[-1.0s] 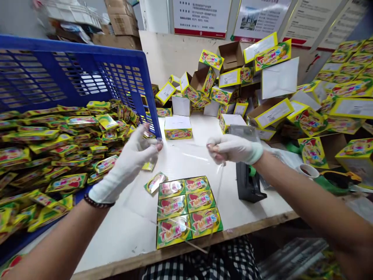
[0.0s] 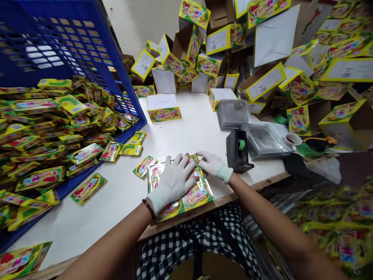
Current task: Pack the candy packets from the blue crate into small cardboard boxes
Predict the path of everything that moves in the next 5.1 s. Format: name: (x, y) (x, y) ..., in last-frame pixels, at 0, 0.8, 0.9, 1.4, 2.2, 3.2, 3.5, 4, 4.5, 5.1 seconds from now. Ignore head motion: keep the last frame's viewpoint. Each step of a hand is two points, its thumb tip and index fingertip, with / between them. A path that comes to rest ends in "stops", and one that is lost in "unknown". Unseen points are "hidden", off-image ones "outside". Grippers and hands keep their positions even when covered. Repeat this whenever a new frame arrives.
filled yellow candy box: (180, 189) (178, 187) (178, 188) (179, 187) (179, 188) (188, 159) stops
clear plastic lid: (180, 187) (179, 185) (178, 187) (179, 186) (180, 186) (190, 157) (189, 156) (188, 156) stops
left hand: (198, 177)/(196, 165) (201, 173)/(202, 161) (201, 172)/(202, 160) (203, 173)/(203, 161) (203, 173)/(203, 161) (192, 184)/(198, 179) (189, 183)/(198, 179) (185, 184)/(194, 183) stops
right hand: (199, 163)/(194, 158) (254, 166)/(250, 164) (254, 158)/(249, 160) (248, 172)/(248, 176) (206, 177)/(209, 177) (248, 157)/(246, 161) (251, 171)/(249, 174) (247, 171)/(247, 173) (251, 173)/(250, 177) (210, 182)/(211, 187)

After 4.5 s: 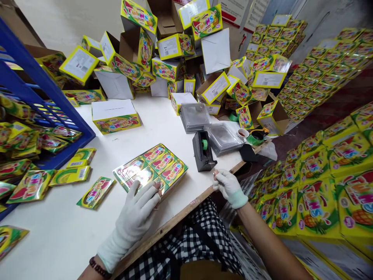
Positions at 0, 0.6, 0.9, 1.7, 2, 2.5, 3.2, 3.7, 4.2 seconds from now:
left hand: (151, 202)/(161, 197) (149, 205)/(158, 195) (156, 204)/(170, 189) (126, 171)/(119, 162) (130, 194)/(125, 183) (141, 209)/(149, 198) (140, 210)/(145, 208) stops
right hand: (214, 172)/(215, 175) (177, 192)/(179, 196) (169, 191)/(173, 198) (172, 157)/(178, 148) (159, 176)/(156, 163) (180, 181)/(171, 178) (215, 164)/(214, 165) (212, 170)/(212, 172) (181, 192)/(184, 196)

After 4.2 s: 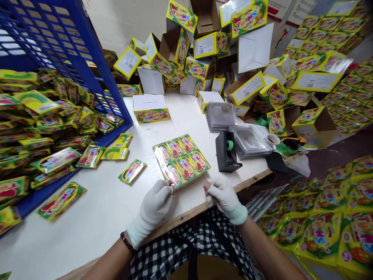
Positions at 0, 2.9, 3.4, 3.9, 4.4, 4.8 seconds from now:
open yellow cardboard box: (151, 109) (151, 109) (151, 109) (151, 109) (155, 112) (152, 149)

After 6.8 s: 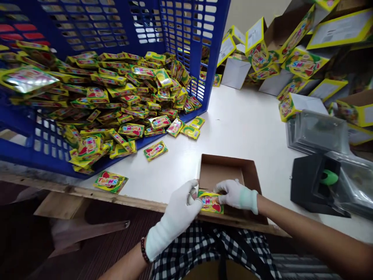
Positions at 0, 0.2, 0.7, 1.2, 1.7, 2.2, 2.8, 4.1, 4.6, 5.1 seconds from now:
yellow-green candy packet: (156, 150) (156, 150) (175, 153) (216, 183) stops
yellow-green candy packet: (111, 182) (111, 182) (111, 182) (121, 181) (200, 168) (209, 168) (207, 170) (216, 166) stops
yellow-green candy packet: (123, 149) (123, 149) (123, 149) (123, 149) (123, 149) (123, 149) (121, 149) (230, 205) (239, 206) (239, 206)
yellow-green candy packet: hidden hidden hidden hidden hidden hidden hidden hidden (246, 171) (240, 185)
left hand: (199, 199)/(200, 184) (199, 196)/(202, 185) (175, 161)/(172, 144) (135, 183)/(120, 177) (204, 179)/(197, 142) (203, 173)/(203, 160) (123, 146)/(127, 144) unknown
right hand: (219, 201)/(215, 195) (218, 198)/(211, 195) (211, 168)/(208, 163) (220, 182)/(217, 177) (209, 171)/(207, 157) (218, 167)/(212, 165) (220, 178)/(207, 173) (235, 213)/(228, 193) (238, 166)/(229, 158) (230, 181)/(224, 173)

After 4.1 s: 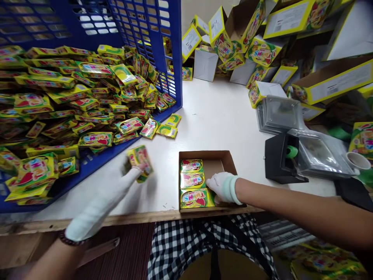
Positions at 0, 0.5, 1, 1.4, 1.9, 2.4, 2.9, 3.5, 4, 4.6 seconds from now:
yellow-green candy packet: (214, 198) (223, 197) stops
yellow-green candy packet: hidden (202, 167) (216, 179) (217, 180) stops
yellow-green candy packet: (150, 128) (150, 128) (150, 128) (150, 128) (150, 121) (203, 153) (222, 161) (215, 162) (214, 164) (212, 164)
right hand: (220, 204)/(212, 186) (210, 161)/(203, 154) (211, 174)/(205, 169) (214, 176)/(211, 174) (216, 175)/(212, 169) (215, 152)/(209, 144) (224, 159)/(220, 158) (220, 158)/(218, 160) (221, 166)/(214, 160) (223, 180)/(210, 168)

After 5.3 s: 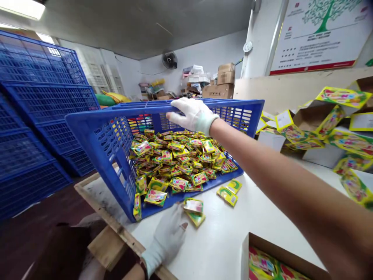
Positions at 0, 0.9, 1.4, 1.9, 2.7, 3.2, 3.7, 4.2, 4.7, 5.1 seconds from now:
blue plastic crate: (166, 152) (192, 135) (177, 140) (189, 161) stops
bunch of candy packets: hidden hidden hidden hidden (185, 262) (218, 248) (230, 240) (250, 225) (241, 248) (254, 246)
yellow-green candy packet: hidden hidden hidden hidden hidden outside outside outside outside (216, 272)
right hand: (172, 114)/(171, 101) (219, 166)/(203, 154) (189, 121)/(180, 107) (209, 175)/(197, 159) (222, 264)/(221, 258) (222, 237)/(221, 230) (237, 237)/(229, 230) (250, 221)/(245, 220) (236, 233)/(229, 231) (253, 235)/(242, 229)

